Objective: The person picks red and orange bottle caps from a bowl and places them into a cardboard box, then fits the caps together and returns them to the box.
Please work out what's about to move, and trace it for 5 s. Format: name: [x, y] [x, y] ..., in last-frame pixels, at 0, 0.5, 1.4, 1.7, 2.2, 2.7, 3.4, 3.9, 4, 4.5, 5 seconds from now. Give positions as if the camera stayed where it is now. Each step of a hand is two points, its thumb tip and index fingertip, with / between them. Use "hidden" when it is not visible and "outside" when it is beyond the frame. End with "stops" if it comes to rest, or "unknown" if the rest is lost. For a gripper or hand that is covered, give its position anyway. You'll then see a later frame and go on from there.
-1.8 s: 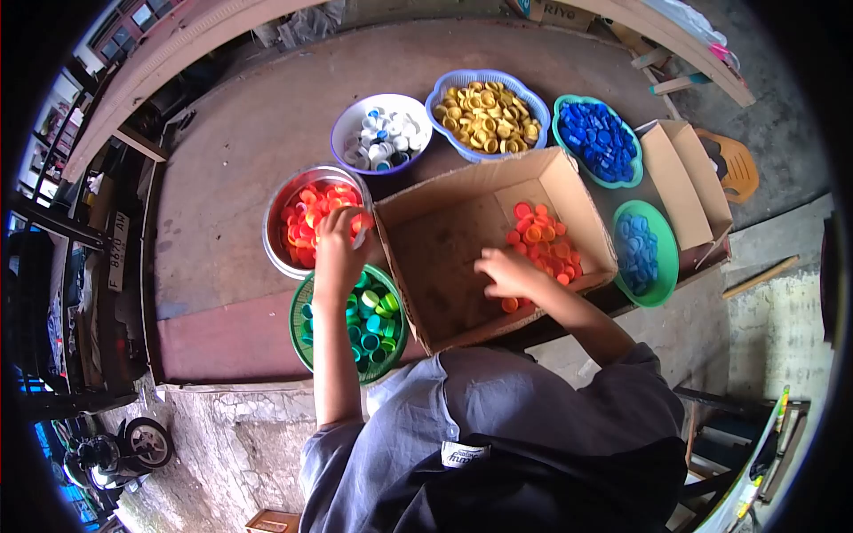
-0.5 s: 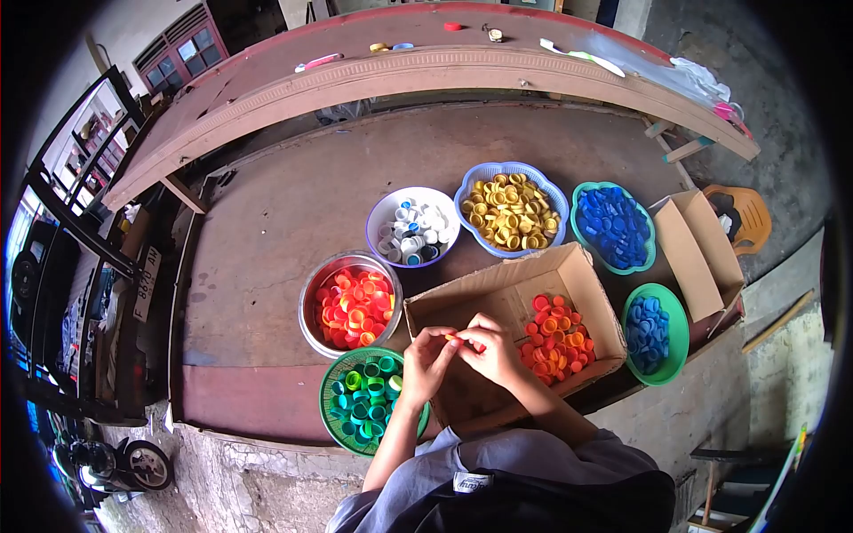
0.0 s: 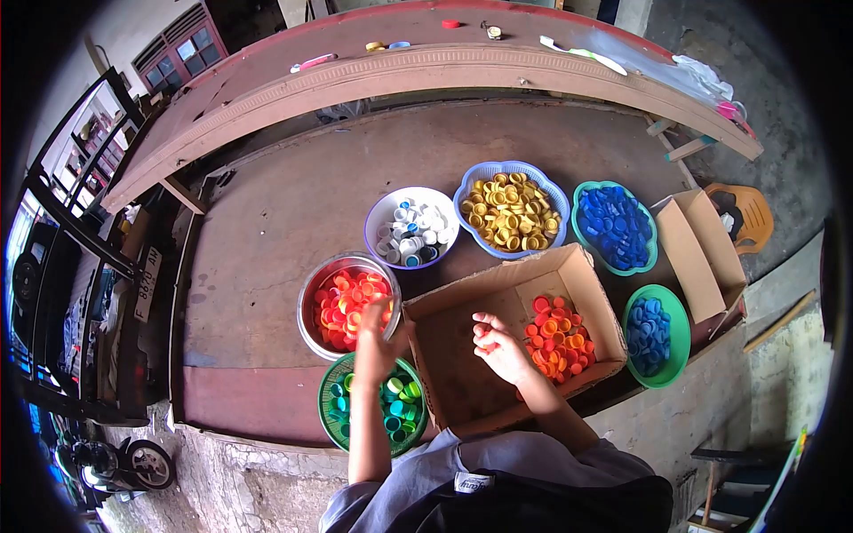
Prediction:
red bottle cap: [482, 333] [477, 352] [466, 359] hidden hidden hidden hidden hidden hidden hidden hidden
red bottle cap: hidden hidden hidden hidden hidden [491, 372] [474, 333] [492, 335] [482, 343] [423, 339] hidden
orange bottle cap: hidden hidden hidden hidden hidden [498, 381] [464, 344] [480, 344] [473, 353] [460, 373] [468, 377]
left hand: [410, 327]/[396, 302] [469, 364]/[470, 343] [474, 370]/[474, 344] [378, 322]/[359, 291] [398, 342]/[375, 312] [469, 372]/[459, 342] [467, 355]/[461, 343] [376, 318]/[356, 295] [423, 341]/[406, 310] [431, 350]/[424, 325] [464, 395]/[468, 372]
right hand: [484, 339]/[476, 318] [478, 346]/[464, 325] [496, 322]/[460, 325] [505, 395]/[501, 376] [517, 405]/[511, 393] [495, 372]/[496, 365] [489, 332]/[489, 330] [507, 334]/[503, 334] [497, 343]/[494, 341] [479, 365]/[479, 362] [481, 371]/[481, 360]

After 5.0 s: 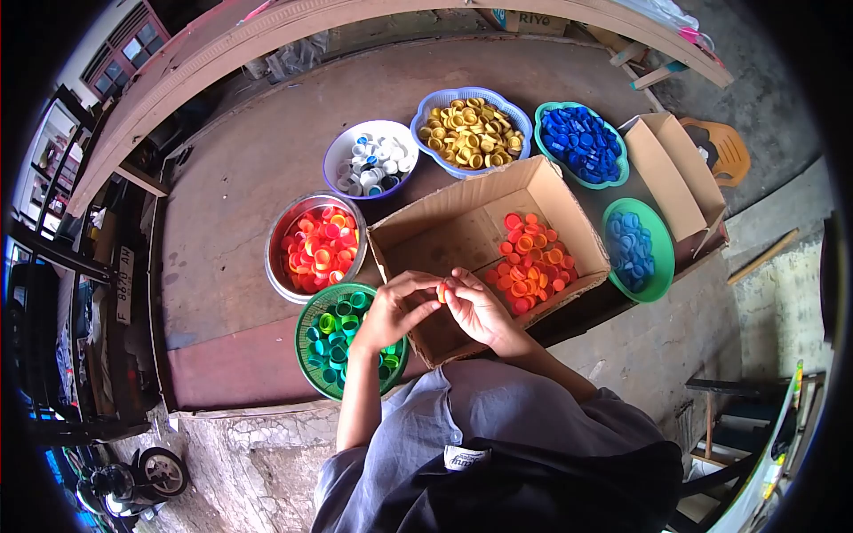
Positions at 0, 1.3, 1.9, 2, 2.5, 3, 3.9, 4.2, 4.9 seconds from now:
left hand: [440, 311]/[441, 285] [436, 297]/[429, 272] [342, 253]/[321, 231] [395, 263]/[375, 236] [438, 287]/[428, 263] [341, 252]/[312, 225] [334, 268]/[299, 239] [371, 278]/[343, 246] [432, 301]/[418, 278]
right hand: [456, 286]/[454, 274] [444, 277]/[432, 272] [458, 268]/[453, 260] [456, 269]/[450, 262] [450, 276]/[440, 269] [452, 272]/[441, 267] [507, 300]/[494, 283] [505, 288]/[497, 283] [443, 280]/[433, 279]

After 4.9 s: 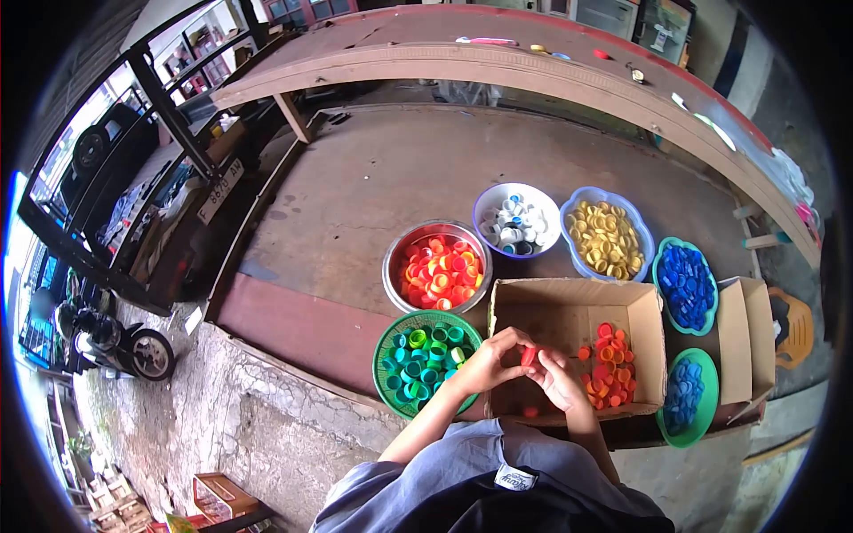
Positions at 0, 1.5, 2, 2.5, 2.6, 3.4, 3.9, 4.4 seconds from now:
left hand: [530, 367]/[530, 344] [535, 391]/[540, 373] [511, 407]/[520, 386] [496, 402]/[512, 377] [489, 399]/[501, 377] [524, 340]/[528, 327] [525, 312]/[522, 285] [570, 360]/[572, 349]
right hand: [541, 354]/[533, 349] [553, 394]/[551, 391] [543, 398]/[543, 393] [540, 391]/[538, 384] [536, 389]/[530, 383] [557, 371]/[551, 364] [555, 354]/[551, 350] [562, 362]/[554, 357]

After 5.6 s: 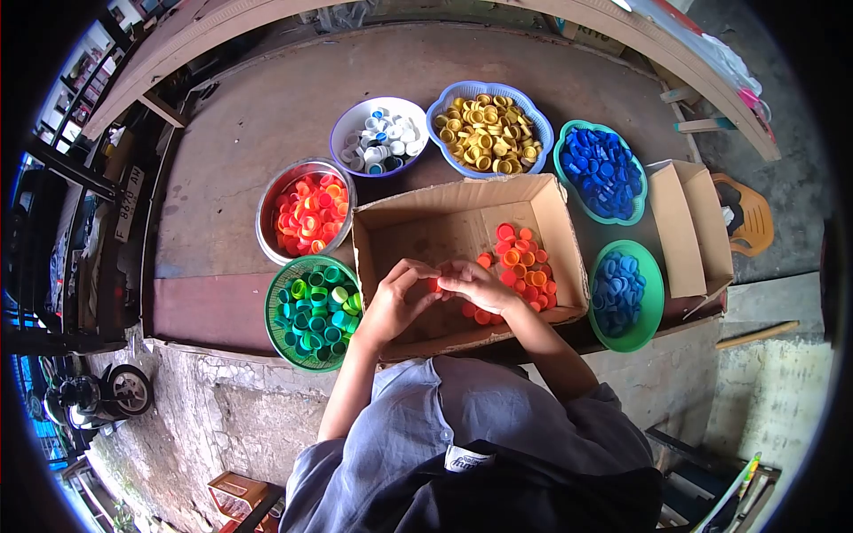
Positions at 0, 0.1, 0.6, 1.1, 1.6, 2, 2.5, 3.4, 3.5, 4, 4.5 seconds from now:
small bunch of orange and red caps: hidden hidden hidden [488, 247] [438, 283] [438, 284] [434, 270] [277, 307] [270, 302] [248, 307] [246, 296]
large dark red cap: hidden hidden hidden hidden [455, 272] [446, 272] [493, 257] [296, 234] hidden hidden hidden
left hand: [437, 298]/[437, 276] [425, 291]/[424, 272] [363, 245]/[342, 211] [459, 285]/[451, 255] [427, 258]/[458, 258] [429, 259]/[460, 259] [420, 251]/[444, 251] [252, 298]/[271, 282] [246, 297]/[265, 280] [232, 297]/[237, 294] [235, 285]/[242, 282]
right hand: [442, 279]/[432, 275] [440, 282]/[431, 276] [493, 257]/[491, 247] [488, 258]/[489, 253] [453, 280]/[448, 264] [449, 277]/[446, 268] [506, 252]/[499, 240] [284, 254]/[272, 235] [277, 311]/[263, 299] [269, 217]/[271, 211] [296, 201]/[290, 194]

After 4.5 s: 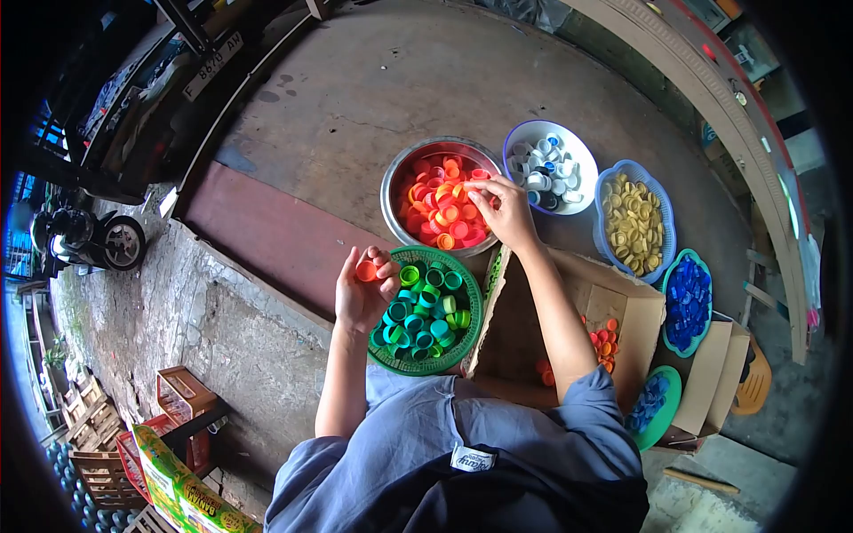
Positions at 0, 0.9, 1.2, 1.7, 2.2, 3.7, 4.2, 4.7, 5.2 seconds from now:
small bunch of orange caps: hidden hidden hidden [575, 355] [591, 362] hidden hidden hidden hidden
left hand: [356, 248]/[372, 252] [452, 186]/[437, 162] [462, 213]/[451, 178] [550, 399]/[557, 374] [564, 341]/[568, 342] [488, 167]/[472, 187] [446, 148]/[442, 155] [476, 178]/[471, 158] [571, 377]/[574, 346]
right hand: [471, 196]/[468, 184] [526, 260]/[534, 235] [595, 304]/[604, 292] [570, 379]/[585, 346] [585, 358]/[592, 355] [599, 380]/[621, 357] [600, 352]/[609, 330] [580, 390]/[596, 355] [582, 396]/[587, 369]

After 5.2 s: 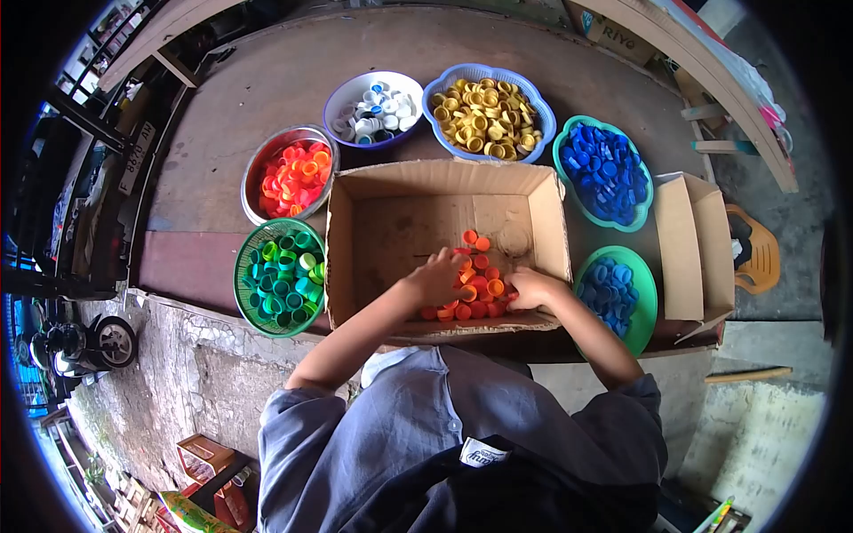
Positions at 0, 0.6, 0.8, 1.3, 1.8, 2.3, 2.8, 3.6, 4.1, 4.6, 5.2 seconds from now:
handful of red and orange caps: hidden [465, 281] [457, 272] [443, 235] [376, 282] [288, 288] [260, 259] [249, 219] [261, 177] hidden hidden
handful of red and orange caps: hidden [486, 285] [483, 258] [473, 233] [428, 225] [292, 162] [287, 150] hidden hidden hidden hidden
left hand: [469, 294]/[463, 261] [471, 294]/[469, 276] [468, 252]/[479, 258] [433, 213]/[461, 220] [348, 255]/[381, 260] [262, 268]/[293, 267] [240, 244]/[264, 241] [230, 204]/[252, 200] [249, 161]/[257, 158] [256, 164]/[259, 162] [268, 184]/[265, 176]
right hand: [508, 315]/[508, 286] [476, 277]/[471, 272] [484, 242]/[476, 240] [483, 219]/[470, 211] [431, 216]/[423, 207] [284, 161]/[284, 162] [277, 155]/[275, 151] [268, 139]/[277, 134] [280, 171]/[283, 152] [496, 209]/[504, 198] [479, 281]/[485, 271]

